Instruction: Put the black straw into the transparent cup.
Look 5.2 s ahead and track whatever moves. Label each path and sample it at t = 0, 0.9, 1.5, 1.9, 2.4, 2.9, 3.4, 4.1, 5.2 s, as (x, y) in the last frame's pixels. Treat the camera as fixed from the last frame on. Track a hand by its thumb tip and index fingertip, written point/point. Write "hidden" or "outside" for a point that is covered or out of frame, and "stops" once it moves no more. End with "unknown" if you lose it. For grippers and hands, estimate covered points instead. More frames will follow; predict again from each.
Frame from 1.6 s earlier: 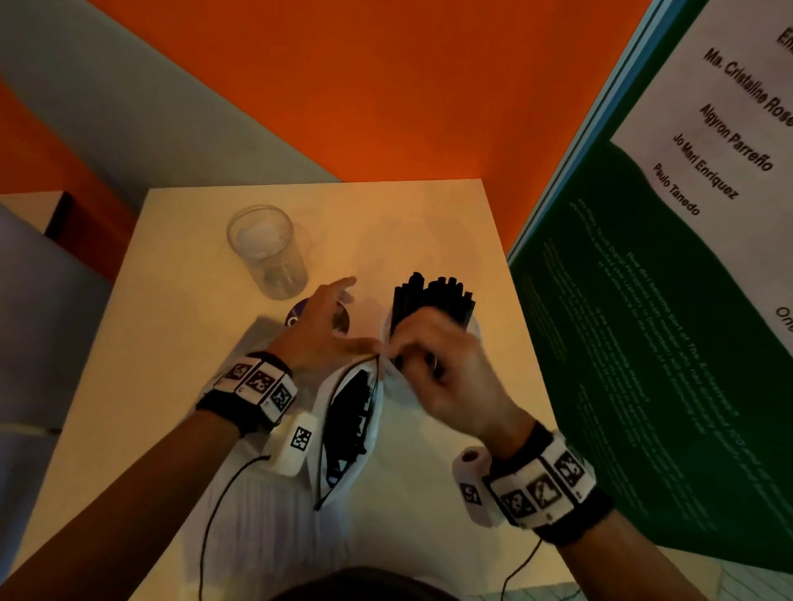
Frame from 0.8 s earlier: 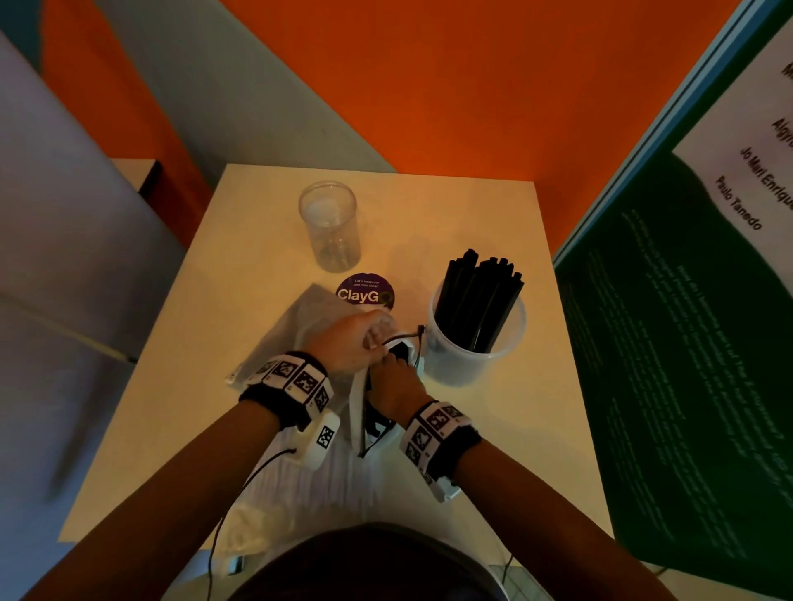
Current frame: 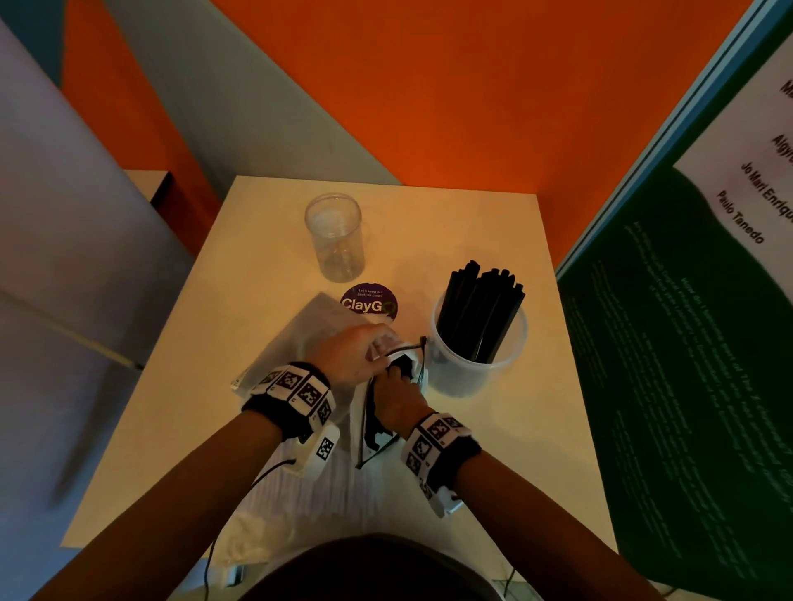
handful of black straws: hidden hidden (406, 375) (416, 316) (545, 260) hidden hidden hidden hidden
left hand: (391, 360)/(398, 339) (393, 359)/(401, 343) (418, 396)/(413, 365) (429, 339)/(425, 354) (439, 333)/(431, 289) (387, 360)/(395, 357) (377, 355)/(391, 350) (382, 355)/(397, 351) (382, 358)/(400, 347)
right hand: (381, 400)/(382, 373) (378, 393)/(383, 378) (415, 382)/(430, 390) (388, 322)/(402, 275) (556, 220)/(620, 162) (497, 301)/(525, 269) (381, 388)/(379, 390) (374, 393)/(376, 366) (374, 380)/(373, 384)

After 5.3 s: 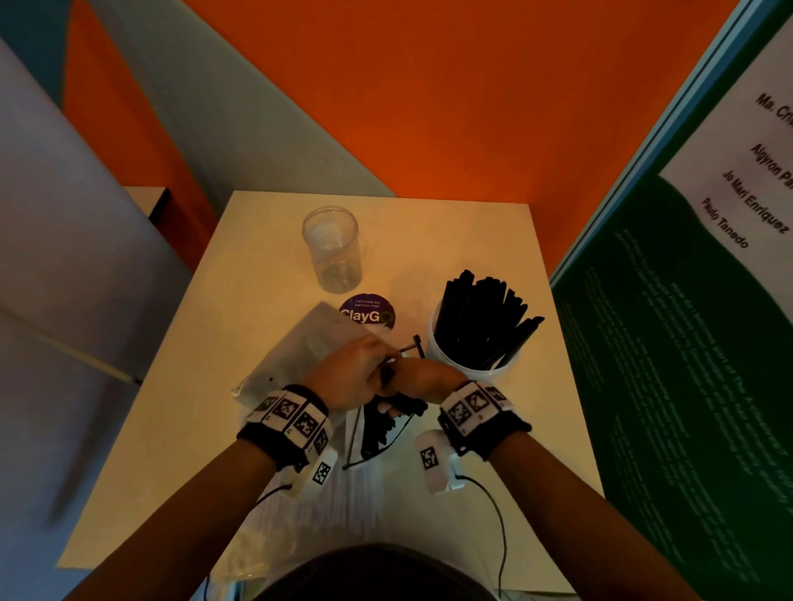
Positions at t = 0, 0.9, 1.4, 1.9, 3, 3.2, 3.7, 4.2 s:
handful of black straws: (388, 375) (499, 259) (529, 298) (491, 321) hidden hidden hidden hidden
handful of black straws: hidden hidden hidden hidden hidden hidden (420, 388) (430, 346)
left hand: (384, 375)/(401, 354) (504, 292)/(487, 254) (416, 359)/(411, 317) (379, 370)/(382, 335) (383, 366)/(388, 330) (386, 370)/(391, 339) (433, 416)/(430, 355) (434, 365)/(438, 362)
right hand: (383, 391)/(377, 400) (480, 257)/(494, 220) (512, 292)/(538, 248) (482, 313)/(473, 295) (370, 399)/(373, 388) (380, 396)/(383, 398) (436, 402)/(436, 403) (411, 319)/(421, 281)

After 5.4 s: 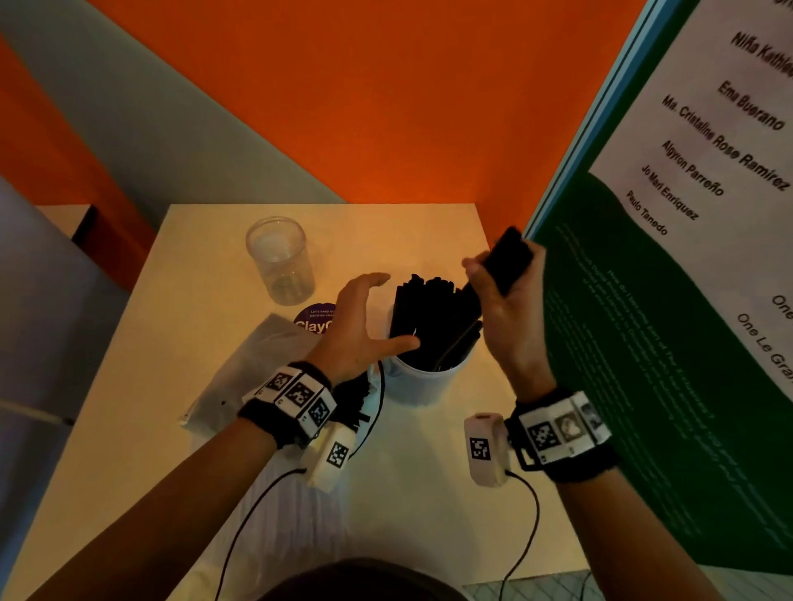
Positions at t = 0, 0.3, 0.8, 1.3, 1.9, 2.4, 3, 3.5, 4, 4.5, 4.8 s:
large bunch of black straws: (432, 322) (430, 312) (432, 300) (426, 295) (425, 310) (418, 321) stops
handful of black straws: hidden hidden hidden hidden hidden hidden hidden hidden (362, 404) (402, 365) (395, 335)
left hand: (414, 339)/(388, 278) (413, 346)/(377, 278) (422, 361)/(425, 280) (428, 334)/(423, 278) (416, 326)/(392, 275) (360, 373)/(348, 345) (342, 380)/(348, 361) (336, 377)/(339, 359) (366, 427)/(378, 376) (397, 380)/(395, 379) (415, 346)/(418, 342)
right hand: (472, 264)/(497, 246) (427, 339)/(460, 293) (422, 345)/(441, 282) (422, 322)/(439, 281) (433, 316)/(461, 274) (364, 405)/(353, 414) (328, 406)/(330, 381) (330, 407)/(331, 398) (375, 406)/(386, 416) (393, 296)/(392, 288) (398, 297)/(404, 269)

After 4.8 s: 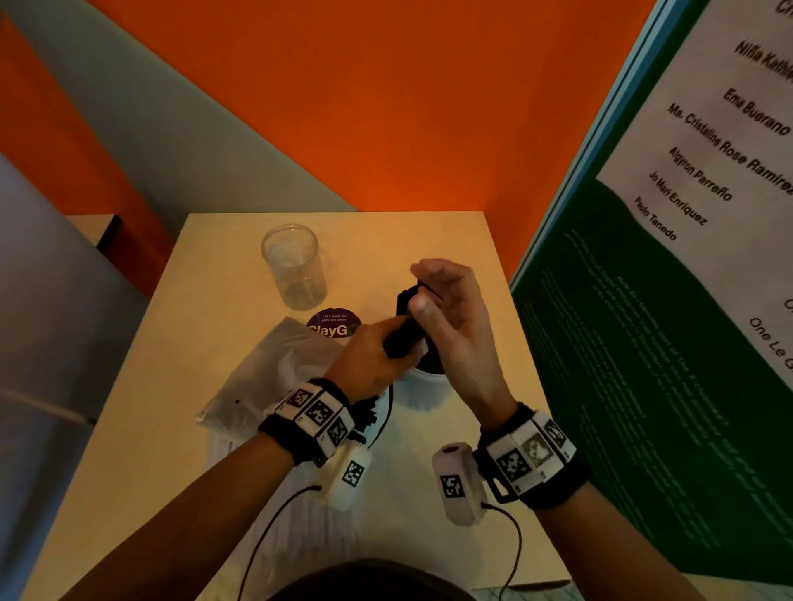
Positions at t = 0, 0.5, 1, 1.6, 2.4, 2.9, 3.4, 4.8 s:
handful of black straws: (406, 335) (498, 286) hidden hidden hidden hidden hidden hidden
handful of black straws: hidden hidden hidden hidden hidden hidden (400, 407) (483, 308)
left hand: (425, 346)/(429, 343) (458, 326)/(431, 264) (425, 357)/(380, 283) (349, 380)/(351, 350) (352, 378)/(354, 351) (348, 385)/(363, 358) (412, 420)/(407, 405) (400, 354)/(384, 296)
right hand: (410, 297)/(415, 271) (500, 253)/(536, 208) (450, 333)/(472, 293) (337, 415)/(338, 411) (339, 416)/(341, 407) (351, 413)/(352, 418) (402, 432)/(409, 421) (469, 302)/(478, 260)

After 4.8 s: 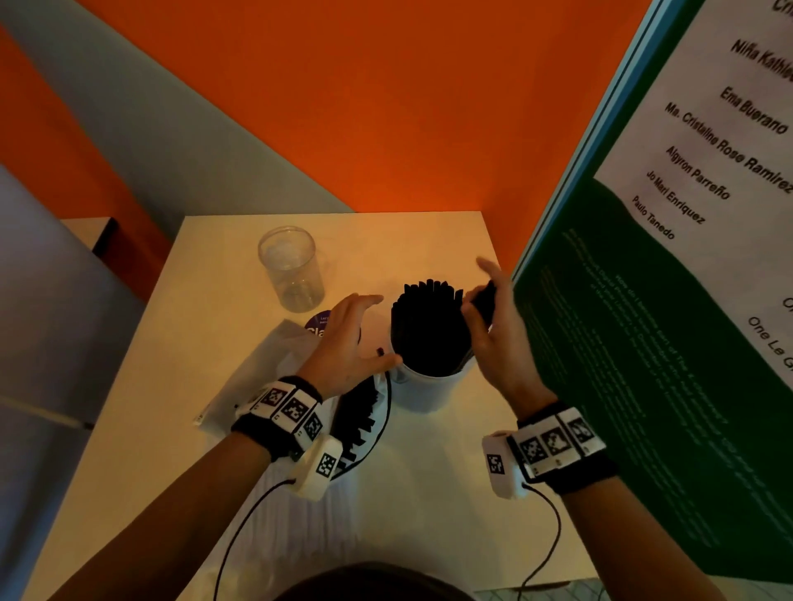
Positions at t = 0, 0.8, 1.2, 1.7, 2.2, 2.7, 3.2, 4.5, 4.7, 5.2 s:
large bunch of black straws: (430, 327) (430, 327) (430, 327) (430, 327) (430, 327) (430, 327) (430, 327) (441, 319) (442, 302) (437, 301)
handful of black straws: hidden hidden hidden hidden (354, 405) (380, 402) (406, 348) hidden hidden hidden
left hand: (398, 356)/(382, 299) (349, 380)/(349, 343) (348, 378)/(348, 345) (350, 381)/(352, 351) (346, 393)/(360, 365) (398, 405)/(400, 401) (410, 359)/(418, 352) (427, 368)/(414, 272) (437, 365)/(435, 273) (438, 334)/(433, 275)
right hand: (467, 304)/(475, 262) (347, 421)/(347, 427) (332, 414)/(331, 397) (338, 415)/(338, 430) (360, 421)/(369, 428) (359, 380)/(380, 375) (374, 348)/(382, 310) (446, 373)/(478, 300) (426, 355)/(454, 276) (428, 346)/(447, 290)

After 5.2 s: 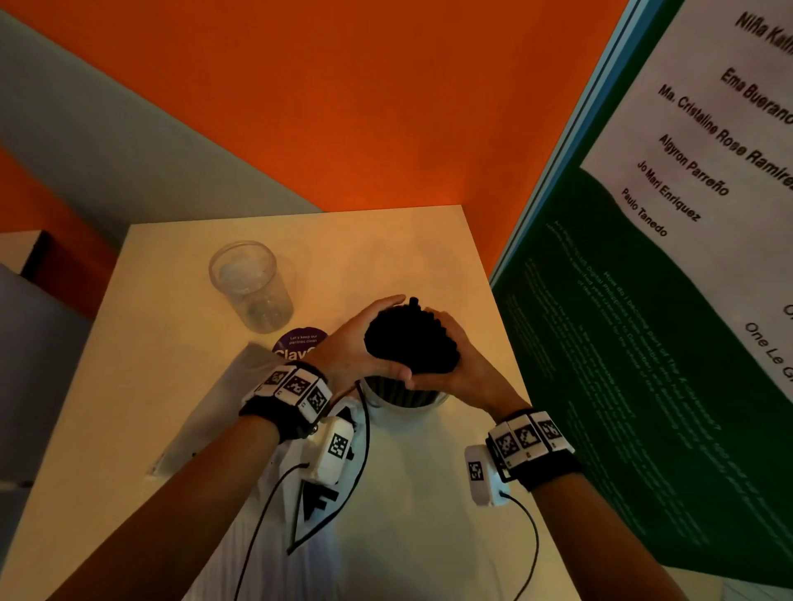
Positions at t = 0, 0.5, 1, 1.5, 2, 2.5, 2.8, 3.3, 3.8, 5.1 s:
translucent zip bag of black straws: (258, 419) (258, 419) (260, 431) (252, 441) (246, 445) (241, 456) (243, 470) (226, 495) (226, 495) (243, 450)
large bunch of black straws: (410, 347) (410, 368) (398, 401) stops
handful of black straws: hidden hidden hidden hidden hidden hidden (359, 457) (365, 439) (407, 365) hidden
left hand: (415, 372)/(407, 300) (401, 385)/(372, 288) (331, 435)/(325, 393) (328, 433)/(326, 403) (328, 431)/(329, 403) (325, 447)/(338, 408) (377, 492)/(384, 419) (385, 443)/(392, 425) (426, 402)/(411, 332) (328, 432)/(322, 381)
right hand: (405, 382)/(424, 312) (420, 393)/(444, 323) (368, 503)/(369, 503) (308, 449)/(308, 436) (307, 451)/(308, 435) (322, 464)/(331, 481) (374, 477)/(377, 459) (330, 427)/(342, 416) (387, 356)/(407, 313) (329, 475)/(322, 479)

